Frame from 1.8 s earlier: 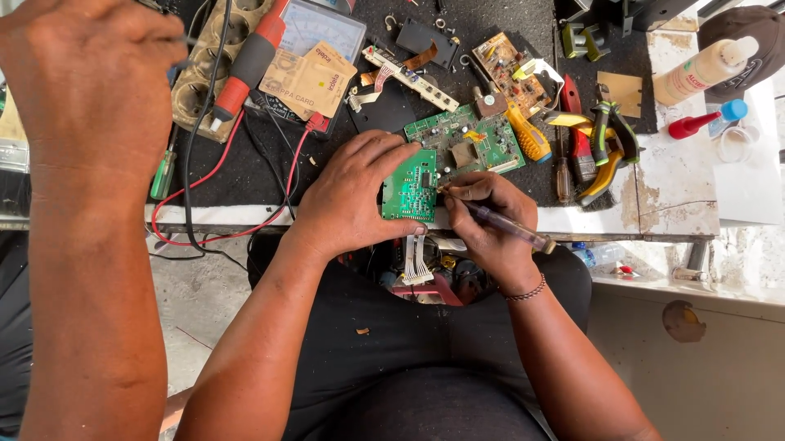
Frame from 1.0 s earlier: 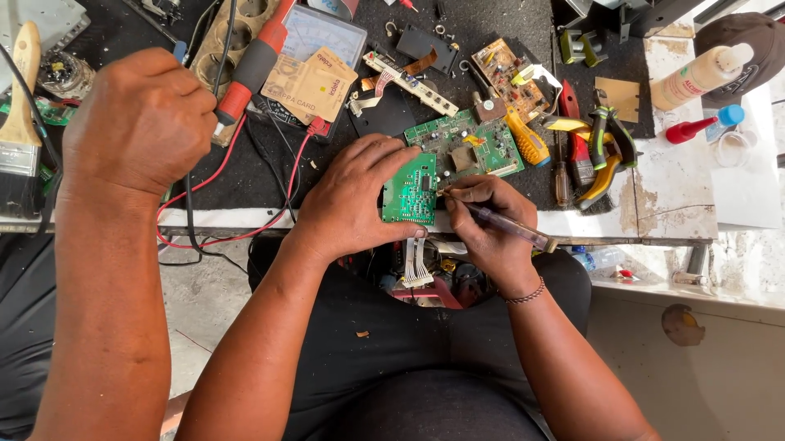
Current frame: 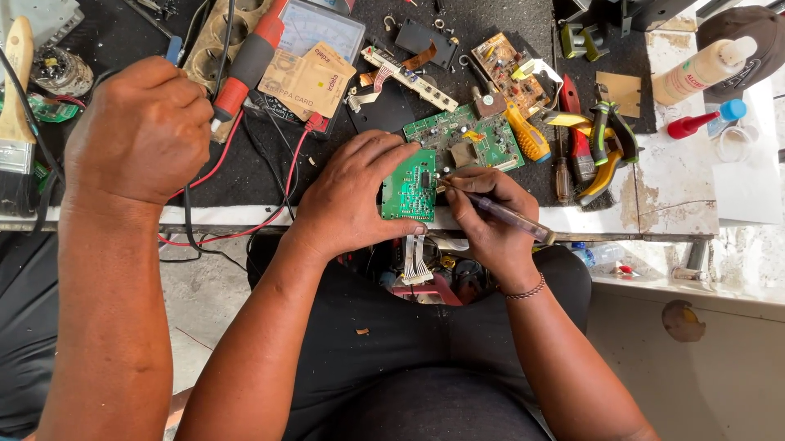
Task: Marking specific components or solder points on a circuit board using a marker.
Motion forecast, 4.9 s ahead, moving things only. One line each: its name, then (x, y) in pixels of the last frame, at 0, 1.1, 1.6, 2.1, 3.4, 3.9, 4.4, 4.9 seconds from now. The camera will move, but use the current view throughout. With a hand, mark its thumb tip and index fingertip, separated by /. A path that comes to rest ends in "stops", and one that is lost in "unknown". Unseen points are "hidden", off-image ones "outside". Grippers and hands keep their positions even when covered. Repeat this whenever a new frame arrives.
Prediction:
small green circuit board with white ribbon cable: (408, 186) (408, 186) (408, 187) (409, 187) (393, 177) (404, 174) (408, 191) (409, 196)
pen-like tool with translucent purple handle: (498, 212) (500, 215) (495, 215) (502, 216) (488, 215) (502, 198) (494, 194) (512, 198)
left hand: (417, 235)/(417, 146) (415, 234)/(416, 147) (416, 233)/(416, 147) (415, 233)/(416, 147) (416, 220)/(384, 132) (418, 224)/(392, 131) (418, 231)/(406, 142) (419, 237)/(409, 148)
right hand: (449, 189)/(455, 183) (444, 192)/(452, 189) (448, 189)/(454, 186) (447, 194)/(456, 193) (422, 192)/(444, 179) (437, 188)/(456, 174) (418, 171)/(447, 173) (473, 170)/(472, 146)

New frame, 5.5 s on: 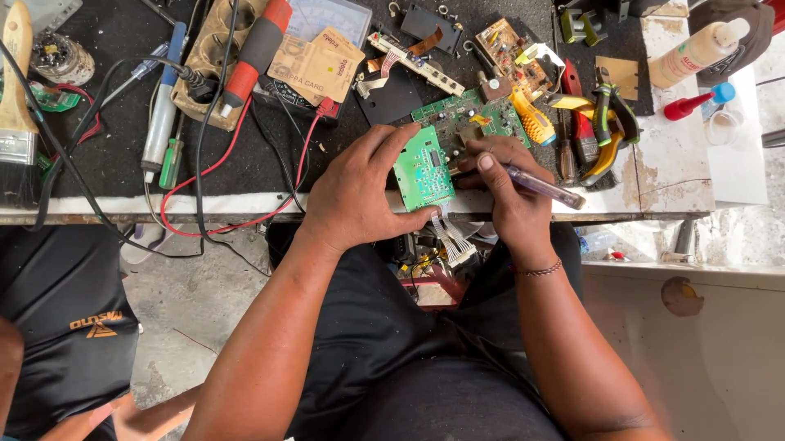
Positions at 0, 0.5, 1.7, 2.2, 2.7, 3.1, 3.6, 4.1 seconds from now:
small green circuit board with white ribbon cable: (422, 170) (420, 169) (412, 159) (413, 152) stops
pen-like tool with translucent purple handle: (527, 181) (498, 189) (499, 181) (498, 167) (493, 176) stops
left hand: (430, 212)/(418, 126) (433, 210)/(413, 125) (433, 197)/(410, 99) (432, 195)/(413, 96) stops
right hand: (480, 157)/(471, 147) (448, 176)/(451, 160) (449, 167)/(452, 153) (451, 158)/(453, 153) (445, 164)/(447, 154) (445, 162)/(445, 152) (443, 162)/(443, 155) (443, 166)/(443, 159)

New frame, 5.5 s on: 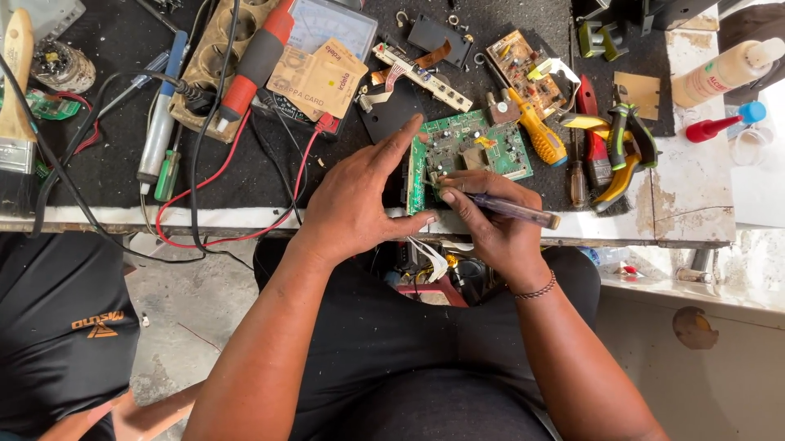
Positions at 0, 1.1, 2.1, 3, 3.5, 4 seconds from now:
left hand: (433, 218)/(419, 117) (431, 226)/(420, 137) (431, 220)/(417, 118) stops
right hand: (445, 195)/(446, 189) (462, 179)/(463, 170) (450, 188)/(444, 173) (448, 190)/(442, 182) (450, 189)/(441, 183) (450, 198)/(443, 198)

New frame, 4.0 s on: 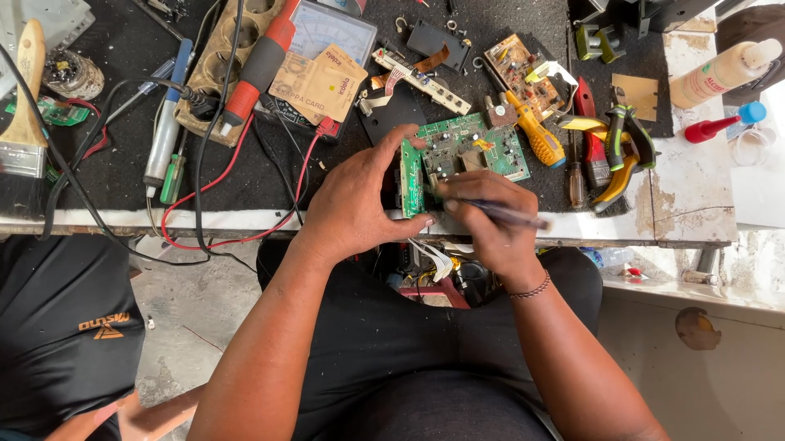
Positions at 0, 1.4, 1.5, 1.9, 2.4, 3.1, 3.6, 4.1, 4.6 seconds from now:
pen-like tool with translucent purple handle: (493, 211) (491, 205) (486, 207) (489, 206) (498, 199) (490, 203) (487, 204) (490, 206) (507, 199)
right hand: (448, 199)/(441, 200) (448, 191)/(443, 184) (444, 192)/(439, 182) (447, 192)/(442, 187) (453, 192)/(450, 187) (446, 190)/(443, 181) (445, 189)/(442, 177) (446, 191)/(440, 185) (459, 185)/(455, 177)

